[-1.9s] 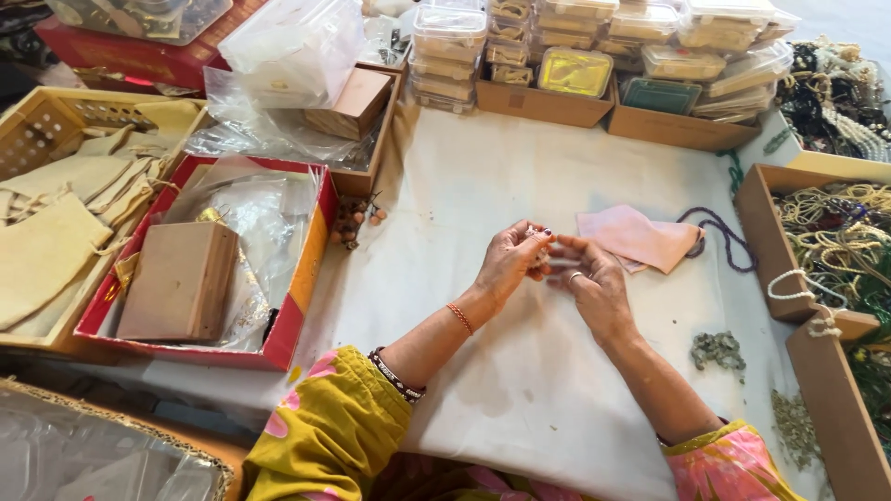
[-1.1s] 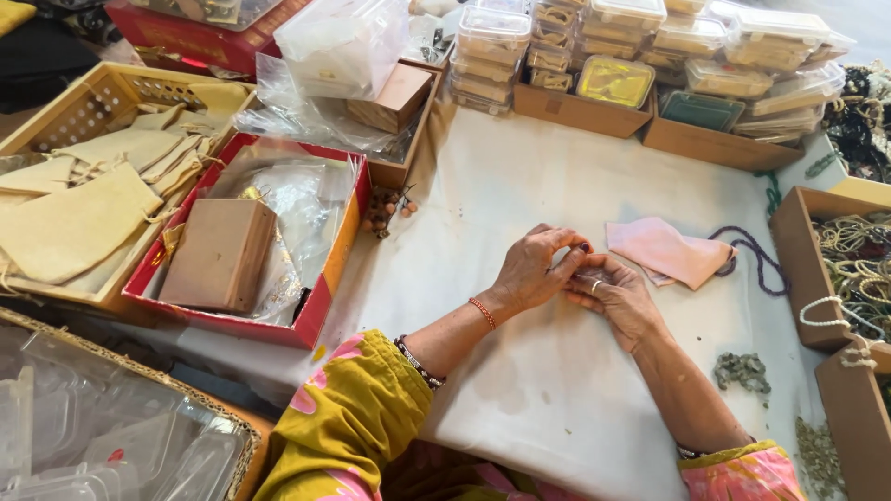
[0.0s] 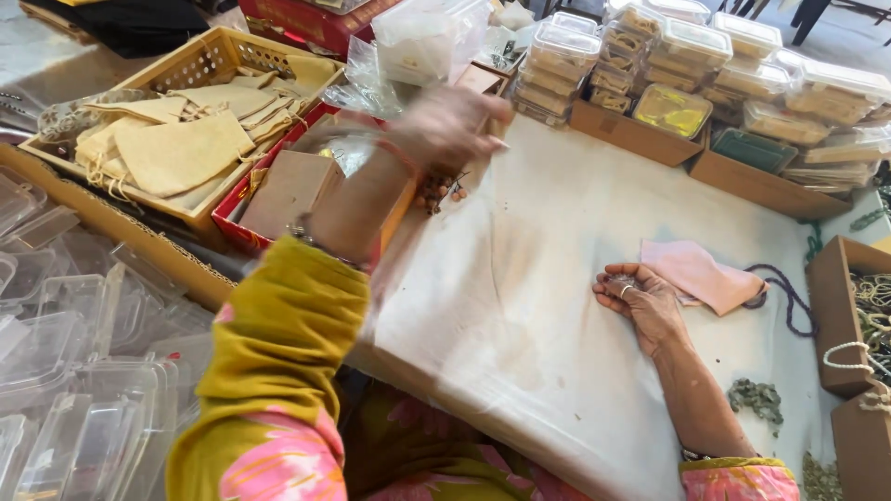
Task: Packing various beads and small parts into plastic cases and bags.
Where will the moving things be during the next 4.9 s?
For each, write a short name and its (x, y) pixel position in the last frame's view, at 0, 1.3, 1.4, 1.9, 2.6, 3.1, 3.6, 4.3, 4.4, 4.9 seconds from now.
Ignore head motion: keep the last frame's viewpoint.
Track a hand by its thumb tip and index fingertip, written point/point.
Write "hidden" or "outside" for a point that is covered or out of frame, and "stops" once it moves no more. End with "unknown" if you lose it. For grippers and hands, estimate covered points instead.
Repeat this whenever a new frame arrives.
cream-yellow drawstring pouch: (181, 153) (245, 79) (301, 47) (597, 159) (592, 228) (587, 233) (572, 244) (616, 268) (614, 278) (635, 262)
left hand: (500, 144)/(499, 125) (217, 20)/(213, 39) outside/(273, 16) (575, 128)/(569, 127) (600, 259)/(599, 254) (598, 270)/(598, 268) (607, 292)/(610, 267) (592, 260)/(623, 248) (592, 261)/(625, 257) (618, 240)/(627, 214)
right hand: (609, 279)/(608, 269) (612, 285)/(610, 275) (611, 284)/(610, 274) (605, 286)/(603, 274) (608, 279)/(602, 277) (616, 279)/(612, 277) (637, 263)/(631, 239) (634, 281)/(647, 243) (626, 286)/(633, 250) (672, 263)/(664, 250)

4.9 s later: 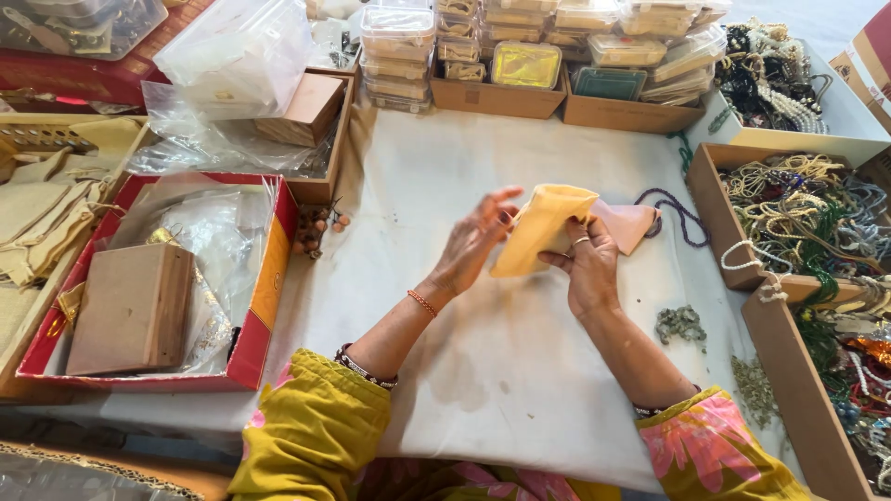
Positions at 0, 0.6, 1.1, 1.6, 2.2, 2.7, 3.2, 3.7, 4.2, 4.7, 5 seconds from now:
cream-yellow drawstring pouch: (539, 230) (522, 231) (539, 236) (540, 252) (538, 251) (531, 227) (533, 227) (515, 225) (522, 232) (527, 240) (527, 248)
left hand: (515, 220)/(516, 188) (511, 226)/(518, 222) (520, 244)/(531, 223) (506, 241)/(524, 233) (505, 256)/(524, 233) (492, 227)/(506, 208) (519, 231)/(521, 223) (499, 217)/(511, 217) (517, 242)/(522, 226) stops
right hand: (572, 221)/(561, 210) (534, 243)/(528, 228) (546, 238)/(544, 217) (555, 233)/(552, 234) (549, 239)/(546, 229) (547, 245)/(537, 221) (537, 241)/(534, 225) (549, 235)/(558, 220) (549, 233)/(554, 229) (545, 242)/(546, 224) (556, 253)/(553, 239)

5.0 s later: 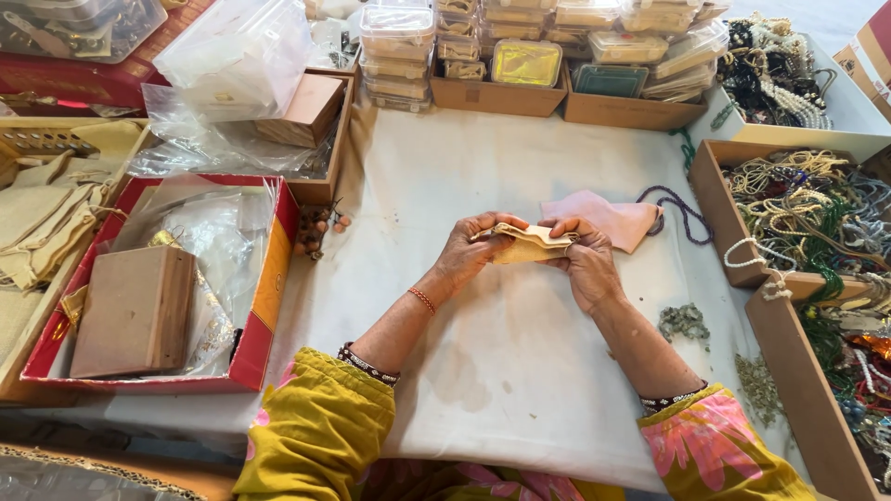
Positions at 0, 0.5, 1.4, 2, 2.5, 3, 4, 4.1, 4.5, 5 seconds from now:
left hand: (511, 240)/(523, 229) (518, 236)/(519, 213) (528, 254)/(531, 234) (498, 233)/(517, 230) (483, 222)/(506, 212) (520, 255)/(511, 225) (508, 216)/(500, 224) (510, 218)/(500, 224) (517, 241)/(512, 229) (515, 239)/(513, 234)
right hand: (557, 249)/(554, 235) (544, 238)/(542, 225) (566, 222)/(559, 216) (552, 252)/(540, 241) (525, 250)/(527, 232) (544, 229)/(536, 224) (538, 236)/(529, 234) (537, 237)/(528, 237) (541, 233)/(532, 233) (528, 247)/(531, 233)

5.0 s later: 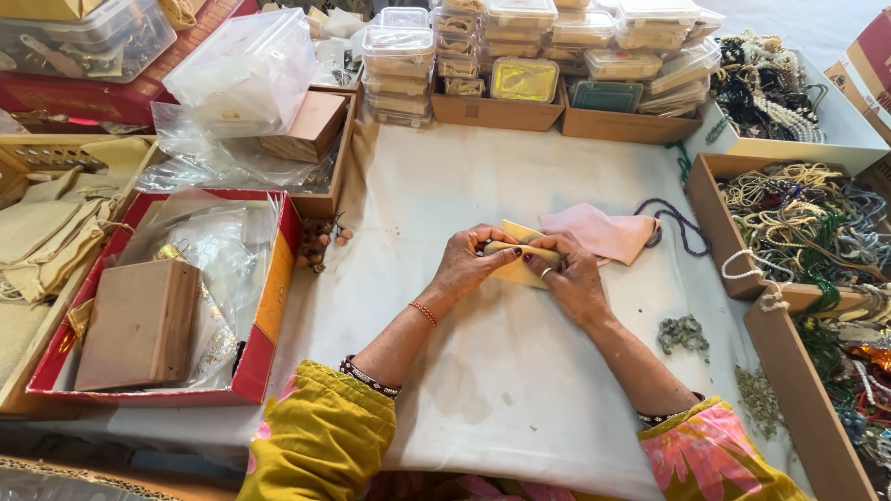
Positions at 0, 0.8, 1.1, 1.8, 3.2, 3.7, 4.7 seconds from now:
cream-yellow drawstring pouch: (522, 257) (523, 260) (518, 259) (510, 285) (486, 269) stops
left hand: (516, 251)/(514, 246) (515, 249)/(509, 226) (507, 241)/(509, 233) (502, 255)/(505, 231) (431, 246)/(427, 210) outside outside
right hand: (529, 258)/(531, 244) (537, 250)/(539, 234) (538, 249)/(535, 237) (523, 268)/(521, 240) stops

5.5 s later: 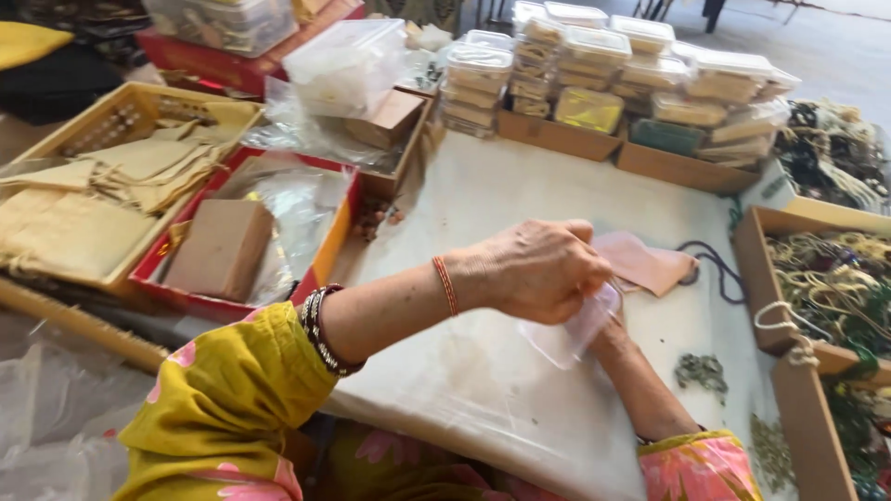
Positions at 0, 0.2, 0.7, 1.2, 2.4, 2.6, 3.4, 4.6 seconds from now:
clear hinged plastic case: (574, 323) (564, 279) (511, 261) (511, 259) (566, 244) (547, 248) (487, 208) (533, 275)
left hand: (575, 294)/(582, 290) (544, 243)/(574, 241) (481, 243)/(500, 207) (495, 220)/(504, 198) (533, 257)/(527, 208) (531, 245)/(529, 216) (467, 202)/(464, 189) (521, 247)/(530, 246)
right hand: (551, 275)/(560, 245) (550, 278)/(553, 261) (549, 284)/(549, 262) (566, 251)/(574, 233) (606, 246)/(606, 241) (593, 246)/(599, 238) (535, 289)/(548, 259) (548, 276)/(547, 259)

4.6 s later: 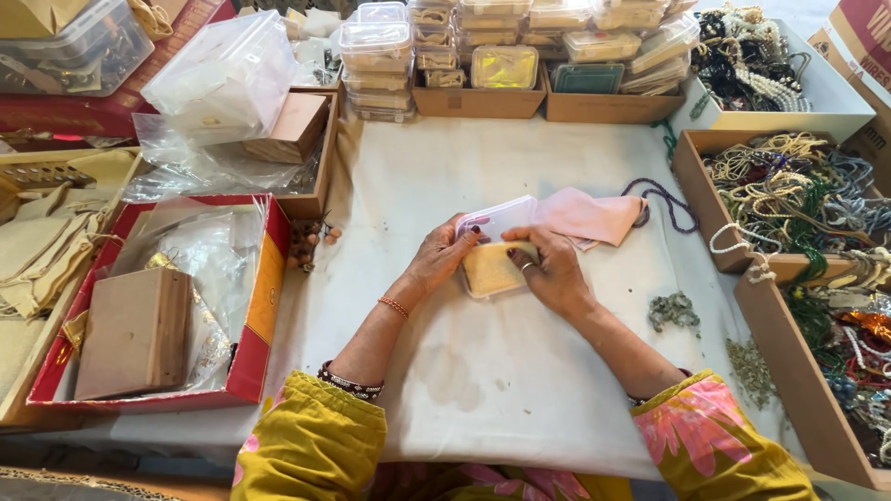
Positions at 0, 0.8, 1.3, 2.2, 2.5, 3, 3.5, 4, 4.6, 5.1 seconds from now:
cream-yellow drawstring pouch: (496, 269) (487, 279) (479, 245) (488, 258) (490, 258) (498, 253) (492, 253) (492, 265) (514, 256) (509, 253)
clear hinged plastic case: (497, 259) (494, 263) (480, 237) (494, 249) (500, 248) (503, 242) (499, 243) (499, 255) (509, 253) (508, 249)
pink cloth: (588, 216) (588, 216) (588, 216) (588, 216) (588, 216) (588, 216) (588, 216) (588, 216) (582, 213) (557, 202)
left hand: (477, 230)/(486, 225) (484, 262)/(484, 234) (456, 221)/(461, 217) (470, 234)/(476, 223) (501, 268)/(494, 222) (491, 258)/(495, 225) (487, 261)/(491, 214) (492, 255)/(495, 231) (504, 282)/(508, 251) (506, 279)/(487, 211)
right hand: (513, 255)/(507, 238) (507, 263)/(505, 254) (532, 230)/(533, 224) (532, 232)/(530, 217) (551, 216)/(547, 204) (534, 226)/(536, 205) (522, 236)/(529, 204) (551, 216)/(545, 204) (563, 230)/(570, 203) (557, 228)/(558, 218)

